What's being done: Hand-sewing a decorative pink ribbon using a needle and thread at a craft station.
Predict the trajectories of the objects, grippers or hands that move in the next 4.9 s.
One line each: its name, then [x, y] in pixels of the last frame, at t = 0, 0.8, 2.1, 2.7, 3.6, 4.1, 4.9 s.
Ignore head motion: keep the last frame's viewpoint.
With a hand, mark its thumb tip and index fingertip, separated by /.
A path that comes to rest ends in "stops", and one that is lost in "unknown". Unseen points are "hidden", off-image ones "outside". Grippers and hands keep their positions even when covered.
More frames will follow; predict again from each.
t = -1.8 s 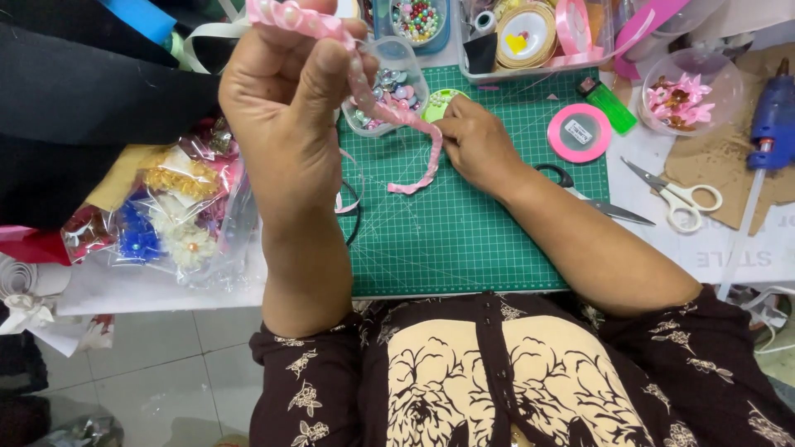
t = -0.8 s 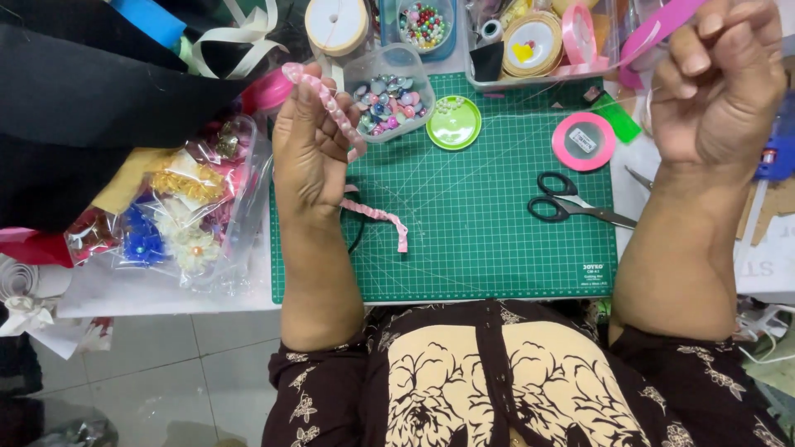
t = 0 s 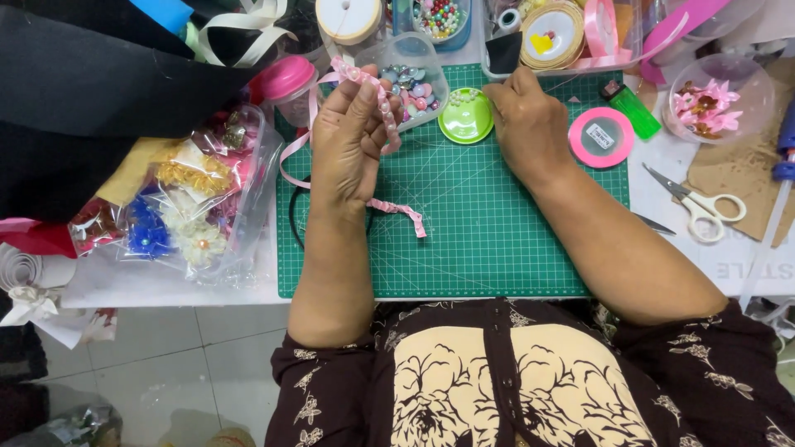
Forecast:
pink braided ribbon band: [383, 102] [387, 103] [421, 102] [445, 105] [445, 106] [451, 107] [455, 109]
sewing needle with white thread: [481, 92] [463, 101] [478, 103] [468, 123] [468, 124] [469, 132] [471, 133]
left hand: [371, 86]/[371, 69] [376, 89]/[379, 71] [417, 100]/[418, 86] [447, 113]/[445, 93] [448, 111]/[445, 93] [456, 113]/[443, 80] [463, 119]/[445, 78]
right hand: [494, 96]/[489, 87] [476, 103]/[471, 98] [489, 106]/[480, 92] [483, 130]/[472, 111] [482, 127]/[472, 109] [467, 138]/[469, 117] [464, 143]/[482, 120]

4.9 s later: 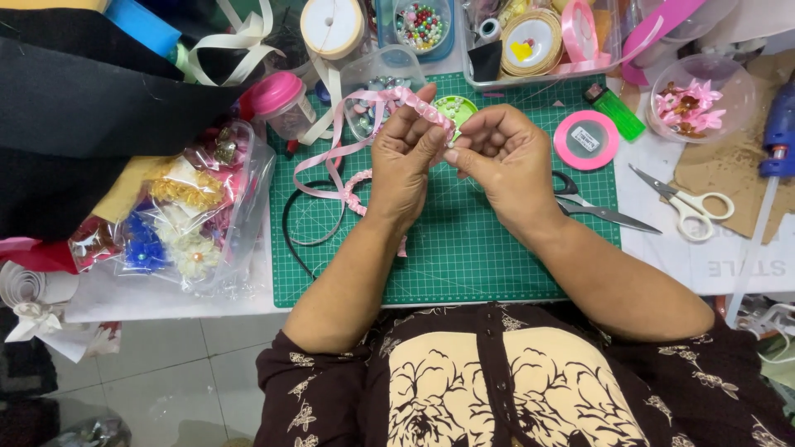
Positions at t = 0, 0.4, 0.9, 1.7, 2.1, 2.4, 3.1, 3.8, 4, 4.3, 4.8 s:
pink braided ribbon band: [437, 118] [437, 119] [437, 117] [436, 120] [440, 121] [442, 125] [446, 125] [454, 127] [454, 128] [457, 137] [456, 138]
sewing needle with white thread: [452, 142] [453, 141] [453, 141] [451, 141] [457, 140] [460, 139] [464, 137] [466, 137] [466, 137] [497, 118] hidden
left hand: [445, 128]/[427, 89] [446, 128]/[428, 89] [447, 128]/[428, 88] [443, 125]/[429, 88] [448, 127]/[430, 87] [450, 128]/[430, 85] [460, 137]/[436, 89] [470, 158]/[454, 101] [473, 160]/[460, 104] [462, 169]/[473, 117] [456, 170]/[474, 124]
right hand: [446, 152]/[462, 128] [445, 150]/[462, 129] [446, 149]/[463, 130] [445, 148]/[462, 129] [452, 149]/[466, 127] [455, 148]/[470, 125] [462, 144]/[470, 122] [468, 135]/[466, 132] [468, 134]/[470, 132] [523, 86]/[519, 88] [777, 9]/[749, 6]

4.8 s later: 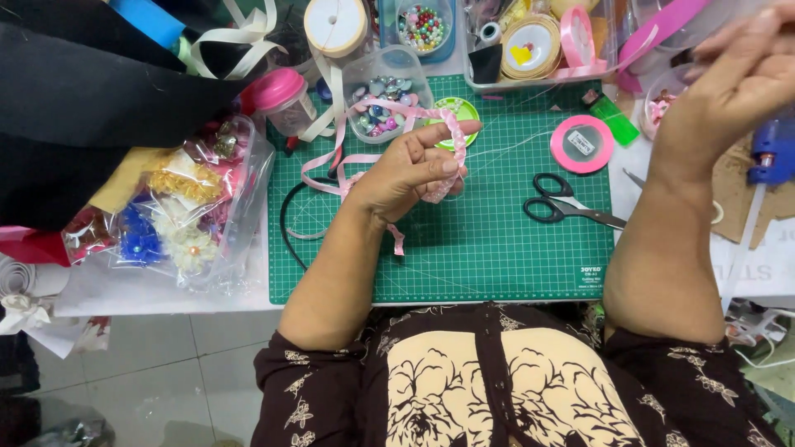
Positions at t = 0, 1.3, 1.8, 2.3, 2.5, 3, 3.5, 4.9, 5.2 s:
pink braided ribbon band: [457, 137] [456, 141] [452, 138] [412, 121] [414, 118] [425, 122] [415, 117] stops
sewing needle with white thread: hidden [590, 68] [604, 67] [504, 128] [473, 118] [471, 121] [459, 113] [451, 109] [443, 116]
left hand: [457, 168]/[475, 124] [459, 165]/[469, 154] [451, 159]/[467, 143] [415, 129]/[419, 114] [412, 119]/[416, 113] [422, 122]/[429, 108] [409, 108]/[415, 98] stops
right hand: [770, 19]/[742, 16] [604, 58]/[605, 68] [615, 61]/[622, 70] [523, 122]/[505, 133] [493, 117]/[475, 116] [481, 123]/[473, 114] [467, 115]/[463, 110] [470, 115]/[472, 116] [454, 116]/[451, 121]

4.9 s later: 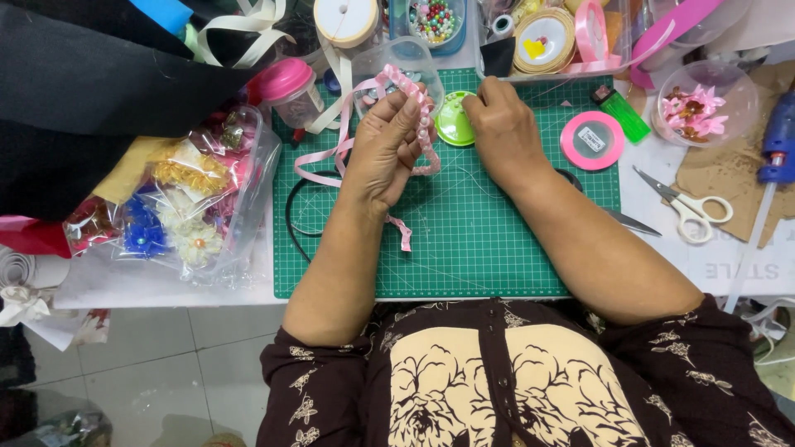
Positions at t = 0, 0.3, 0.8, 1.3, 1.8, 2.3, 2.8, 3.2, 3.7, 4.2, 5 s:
pink braided ribbon band: [422, 109] [422, 107] [430, 110] [444, 112] [445, 113] [446, 113] [443, 111] [450, 112] [446, 115] [448, 116] [455, 123]
sewing needle with white thread: [461, 103] [452, 110] [459, 99] [460, 129] [460, 127] [457, 133] [454, 134] [457, 134] [458, 135] [457, 135] [468, 143]
left hand: [417, 99]/[423, 92] [418, 98]/[422, 94] [422, 101]/[423, 102] [438, 112]/[437, 105] [444, 114]/[439, 107] [443, 119]/[437, 111] [448, 117]/[442, 93] [443, 121]/[444, 86] [448, 116]/[443, 85] [453, 120]/[445, 87] [453, 129]/[456, 95]
right hand: [480, 109]/[481, 110] [463, 109]/[461, 115] [472, 100]/[459, 97] [470, 135]/[463, 116] [468, 131]/[462, 115] [463, 138]/[468, 129] [455, 139]/[458, 134] [464, 135]/[467, 131] [461, 132]/[465, 131] [457, 134]/[464, 127] [456, 149]/[473, 135]

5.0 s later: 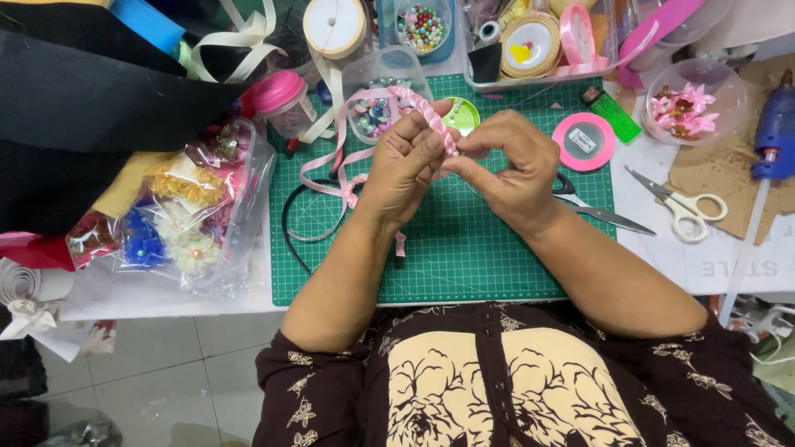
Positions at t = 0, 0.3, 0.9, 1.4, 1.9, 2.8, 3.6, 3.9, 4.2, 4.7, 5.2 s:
pink braided ribbon band: [442, 130] [446, 133] [458, 139] [457, 144] [452, 142] [455, 142] [452, 141] [429, 128] [413, 123] [405, 122] [405, 120]
sewing needle with white thread: [453, 150] [462, 146] [470, 134] [534, 112] [532, 110] [528, 107] [558, 79] [528, 99] [472, 113] [445, 106] [444, 103]
left hand: [441, 136]/[444, 102] [449, 142]/[450, 105] [466, 160]/[467, 117] [461, 164]/[476, 113] [457, 163]/[472, 108] [462, 162]/[473, 109] [453, 155]/[466, 126] [428, 128]/[431, 116] [403, 108]/[406, 95] [395, 103]/[395, 98] [393, 102]/[395, 94]
right hand: [443, 156]/[458, 142] [449, 157]/[473, 127] [469, 130]/[471, 141] [585, 55]/[573, 70] unknown

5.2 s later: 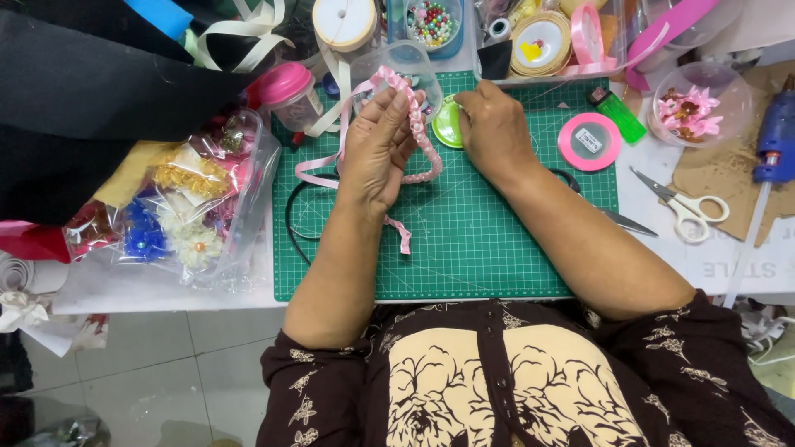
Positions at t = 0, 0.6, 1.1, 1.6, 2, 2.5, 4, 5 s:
pink braided ribbon band: [416, 115] [415, 114] [419, 114] [427, 115] [444, 117] stops
sewing needle with white thread: [452, 99] [448, 99] [445, 97] [472, 111] [455, 130] [456, 126] [454, 131] [455, 136]
left hand: [405, 97]/[406, 89] [407, 97]/[406, 90] [410, 98]/[412, 90] [420, 103]/[420, 90] [438, 113]/[437, 97] [442, 114]/[439, 104] [446, 117]/[440, 110] [447, 117]/[441, 101]
right hand: [464, 107]/[456, 97] [463, 105]/[456, 100] [455, 107]/[457, 110] [475, 112]/[474, 107] [460, 136]/[458, 126] [460, 135]/[457, 124] [452, 133]/[457, 123] [453, 139]/[457, 122]

